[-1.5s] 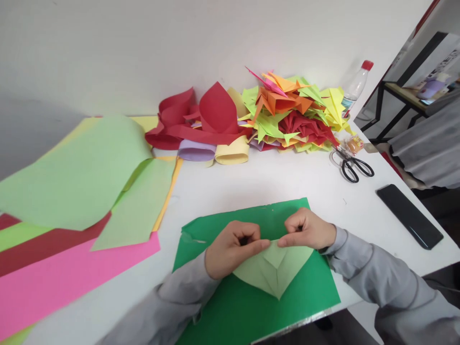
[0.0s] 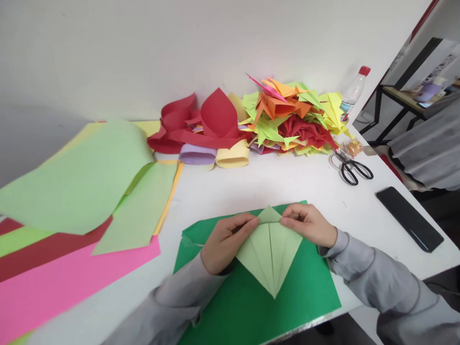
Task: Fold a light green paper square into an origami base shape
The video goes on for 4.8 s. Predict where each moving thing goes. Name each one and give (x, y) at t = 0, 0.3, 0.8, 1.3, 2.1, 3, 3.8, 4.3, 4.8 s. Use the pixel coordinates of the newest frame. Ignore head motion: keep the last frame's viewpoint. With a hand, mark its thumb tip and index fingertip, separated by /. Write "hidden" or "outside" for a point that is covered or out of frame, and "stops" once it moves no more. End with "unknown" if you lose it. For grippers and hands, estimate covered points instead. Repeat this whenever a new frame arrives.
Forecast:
folded light green paper: (271, 250) (269, 242) (271, 237) (275, 238) (272, 229) (273, 216) (275, 225) (274, 223) (271, 222)
left hand: (259, 220)/(260, 227) (260, 226)/(265, 219) (270, 239)/(265, 216) (259, 230)/(259, 231) (258, 236)/(268, 213) (253, 218)/(254, 206) (271, 247)/(267, 232) (265, 237)/(267, 232) (264, 251)/(264, 237)
right hand: (279, 221)/(283, 226) (280, 215)/(284, 221) (279, 218)/(282, 222) (282, 214)/(277, 214) (286, 213)/(292, 216) (284, 213)/(283, 206) (292, 220)/(272, 211) (288, 221)/(273, 217) (285, 227)/(279, 229)

